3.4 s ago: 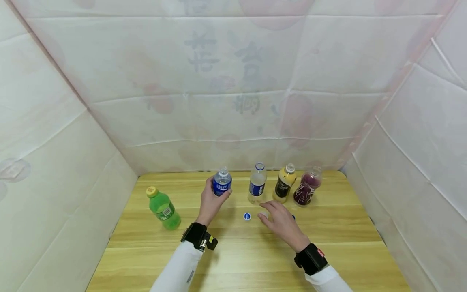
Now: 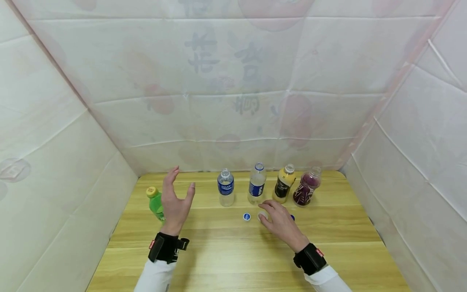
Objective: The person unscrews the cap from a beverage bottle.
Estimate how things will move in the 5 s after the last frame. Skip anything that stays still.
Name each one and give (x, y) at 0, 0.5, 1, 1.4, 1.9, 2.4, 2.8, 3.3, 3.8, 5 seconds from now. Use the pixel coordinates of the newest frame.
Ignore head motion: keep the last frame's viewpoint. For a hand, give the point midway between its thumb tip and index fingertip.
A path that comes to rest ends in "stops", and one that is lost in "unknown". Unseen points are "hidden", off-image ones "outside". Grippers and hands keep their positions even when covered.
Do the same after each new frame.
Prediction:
green plastic soda bottle: (161, 209) (161, 209) (161, 209) (161, 209) (164, 209) (165, 209) (168, 203) (186, 199) (213, 204) (229, 217)
yellow bottle cap: (152, 191) (152, 191) (152, 191) (152, 191) (152, 192) (154, 191) (167, 183) (192, 177) (226, 186) (257, 203)
left hand: (180, 178) (156, 181) (149, 190) (151, 197) (153, 205) (159, 206) (165, 202) (183, 198) (209, 204) (232, 217)
right hand: (257, 213) (256, 213) (255, 214) (254, 215) (254, 216) (254, 216) (255, 214) (256, 210) (256, 202) (251, 199)

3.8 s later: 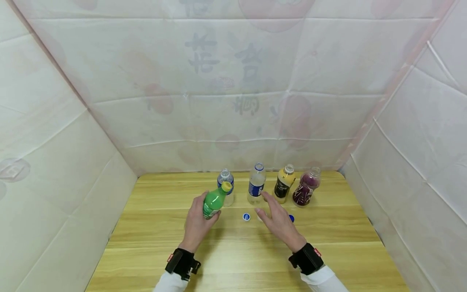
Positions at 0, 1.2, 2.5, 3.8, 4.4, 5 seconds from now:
green plastic soda bottle: (212, 204) (229, 217) (232, 218) stops
yellow bottle cap: (226, 187) (257, 203) stops
left hand: (209, 205) (231, 217) (234, 218) stops

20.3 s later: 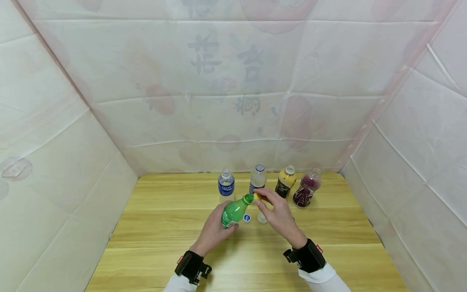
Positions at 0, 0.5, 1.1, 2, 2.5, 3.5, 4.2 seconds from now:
green plastic soda bottle: (231, 216) (219, 210) (218, 210) (219, 211) (219, 211) (215, 208) (204, 200)
yellow bottle cap: (258, 196) (251, 206) (240, 215) (231, 218) (231, 220) stops
left hand: (231, 217) (218, 211) (217, 210) (218, 212) (218, 212) (215, 209) (202, 197)
right hand: (252, 199) (243, 209) (231, 218) (226, 223) (227, 224) (238, 210) (253, 213)

